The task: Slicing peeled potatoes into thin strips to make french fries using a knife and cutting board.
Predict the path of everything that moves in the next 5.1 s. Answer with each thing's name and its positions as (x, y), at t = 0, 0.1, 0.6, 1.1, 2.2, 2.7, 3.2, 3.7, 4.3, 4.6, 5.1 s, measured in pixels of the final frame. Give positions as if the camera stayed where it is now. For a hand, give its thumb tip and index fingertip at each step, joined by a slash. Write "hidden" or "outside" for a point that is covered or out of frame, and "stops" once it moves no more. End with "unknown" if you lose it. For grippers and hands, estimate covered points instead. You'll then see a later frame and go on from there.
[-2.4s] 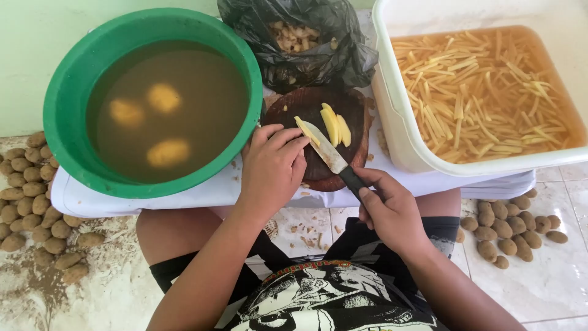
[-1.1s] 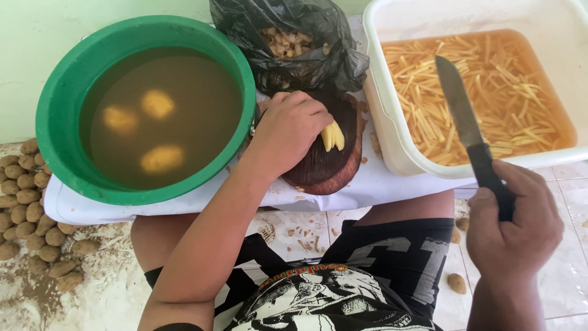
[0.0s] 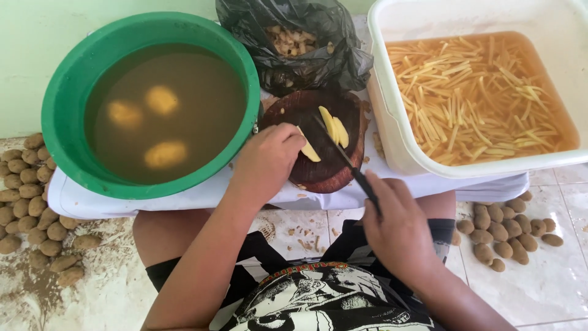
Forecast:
black-handled kitchen knife: (348, 163) (336, 164) (328, 169) (324, 168) (328, 169) (334, 174) (325, 166) (323, 164) (332, 165) (329, 167) (322, 165)
small bunch of potato strips: hidden hidden hidden hidden hidden (305, 128) (298, 118) (296, 119) (308, 120) (301, 118) (300, 126)
left hand: (295, 149)/(300, 145) (294, 155)/(302, 146) (306, 160)/(301, 142) stops
right hand: (370, 205)/(370, 172) (359, 208)/(357, 173) (342, 211)/(344, 178) (342, 212)/(341, 178) (348, 214)/(346, 180) (355, 221)/(353, 187) (345, 212)/(343, 178) (343, 210)/(341, 176) (352, 213)/(354, 177) (348, 213)/(347, 177) (341, 210)/(340, 173)

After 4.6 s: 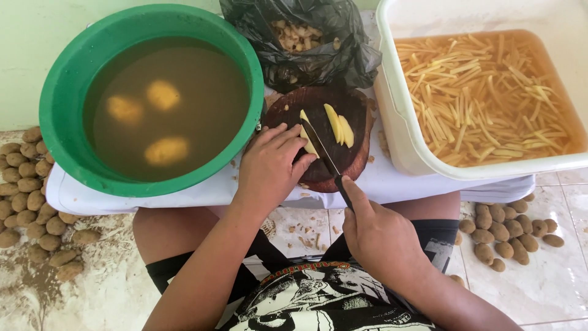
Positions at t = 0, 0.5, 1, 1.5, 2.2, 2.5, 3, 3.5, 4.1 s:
black-handled kitchen knife: (333, 167) (325, 165) (336, 170) (328, 172) (343, 184) (354, 178) (421, 157) (494, 142) (529, 136)
small bunch of potato strips: (304, 117) (304, 125) (314, 123) (303, 124) (315, 138) (320, 135) (377, 77) hidden hidden
left hand: (310, 159)/(303, 142) (309, 160)/(303, 142) (308, 157)/(303, 144) (305, 157)/(303, 144) (305, 156)/(298, 150) (304, 155)/(299, 149) (302, 157)/(309, 145) (305, 157)/(314, 146) (417, 121)/(419, 116)
right hand: (351, 214)/(351, 177) (343, 211)/(343, 173) (357, 219)/(359, 182) (349, 217)/(350, 182) (370, 231)/(367, 190) (377, 223)/(374, 187) (445, 210)/(452, 181) (513, 192)/(520, 164) (535, 193)/(556, 174)

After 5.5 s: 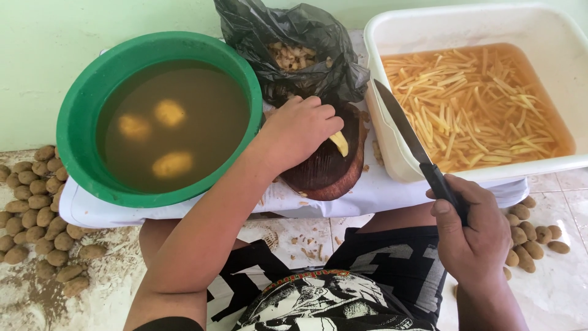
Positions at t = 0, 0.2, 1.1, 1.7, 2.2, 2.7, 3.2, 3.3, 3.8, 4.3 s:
black-handled kitchen knife: (422, 158) (418, 159) (333, 176) (325, 177) stops
left hand: (324, 131)/(327, 130) (323, 133)/(327, 131) (296, 163)/(299, 156) (306, 168)/(301, 156) (307, 171)/(299, 157) (306, 169)/(300, 156) (310, 164)/(301, 154) (310, 166)/(301, 154) stops
right hand: (437, 201)/(450, 179) (435, 201)/(449, 179) (353, 219)/(352, 187) (346, 223)/(343, 192) (345, 220)/(344, 188) (342, 217)/(341, 187) (343, 210)/(333, 184) (344, 212)/(335, 184) (346, 218)/(345, 187) (342, 213)/(341, 183)

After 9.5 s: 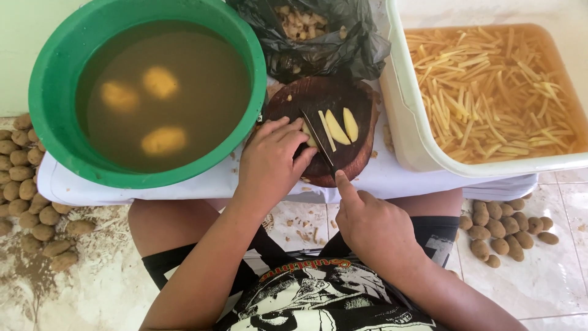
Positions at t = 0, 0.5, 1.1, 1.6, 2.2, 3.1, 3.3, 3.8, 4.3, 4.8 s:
black-handled kitchen knife: (328, 159) (334, 164) (332, 161) (328, 162) (334, 170) (331, 167) (330, 167) (326, 163) (345, 181) (351, 171)
right hand: (349, 205)/(346, 172) (358, 212)/(354, 179) (355, 207)/(352, 176) (348, 206)/(347, 175) (357, 217)/(357, 185) (355, 214)/(354, 180) (353, 213)/(352, 180) (345, 210)/(345, 175) (370, 232)/(372, 194) (373, 219)/(375, 183)

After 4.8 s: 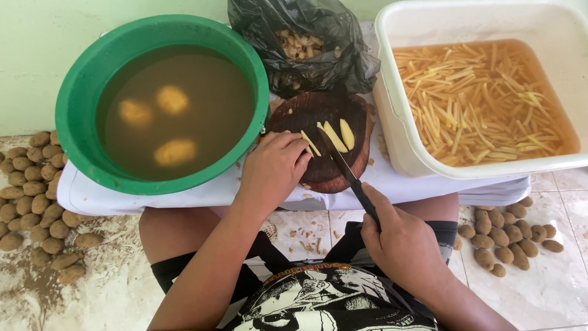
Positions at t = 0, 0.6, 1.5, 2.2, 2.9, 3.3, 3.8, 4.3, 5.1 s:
black-handled kitchen knife: (349, 175) (351, 173) (340, 174) (496, 131) (481, 134) (482, 130) (391, 161) (337, 171) (338, 175)
yellow potato slice: (310, 143) (311, 143) (316, 138) (461, 104) hidden hidden hidden hidden hidden
yellow potato wedge: (335, 137) (335, 137) (335, 137) (335, 137) (337, 145) (333, 145) (322, 152) (316, 154) (315, 154)
left hand: (304, 155)/(306, 143) (305, 156)/(305, 148) (316, 150)/(311, 142) (310, 165)/(309, 150) (326, 144)/(341, 125) (327, 144)/(325, 144) (314, 153)/(319, 149) (317, 170)/(313, 157) (318, 174)/(311, 157)
right hand: (371, 221)/(372, 186) (369, 217)/(373, 181) (364, 207)/(354, 181) (515, 180)/(523, 151) (501, 188)/(497, 157) (500, 188)/(498, 156) (408, 212)/(416, 178) (356, 214)/(358, 186) (362, 217)/(360, 187)

